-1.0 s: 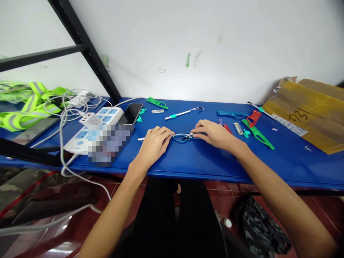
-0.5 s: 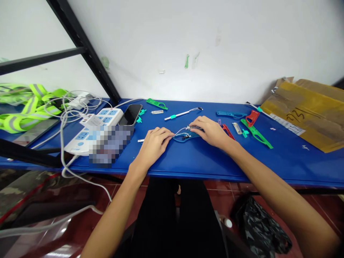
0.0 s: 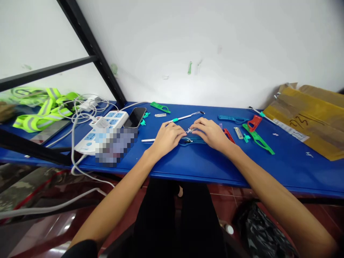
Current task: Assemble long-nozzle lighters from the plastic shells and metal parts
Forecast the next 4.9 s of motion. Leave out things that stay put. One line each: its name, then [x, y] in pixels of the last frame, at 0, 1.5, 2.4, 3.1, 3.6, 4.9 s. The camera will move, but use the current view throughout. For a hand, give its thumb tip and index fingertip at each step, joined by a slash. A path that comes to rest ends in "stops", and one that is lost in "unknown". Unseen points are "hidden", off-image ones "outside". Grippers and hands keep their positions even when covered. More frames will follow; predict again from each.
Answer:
metal nozzle tube with teal collar and wire: [153, 140] [170, 135] [170, 135] [170, 135] hidden hidden
small teal plastic trigger piece: [146, 115] hidden [182, 125] [187, 127] [181, 137] [184, 136]
left hand: [185, 133]/[186, 135] [154, 118]/[160, 119] [185, 113]/[192, 106] [187, 126]/[190, 128] [181, 136]/[179, 137] [183, 136]/[181, 136]
right hand: [193, 131]/[189, 129] [203, 123]/[201, 122] [188, 132]/[188, 122] [189, 130]/[191, 130] [192, 143]/[191, 138] [190, 142]/[191, 137]

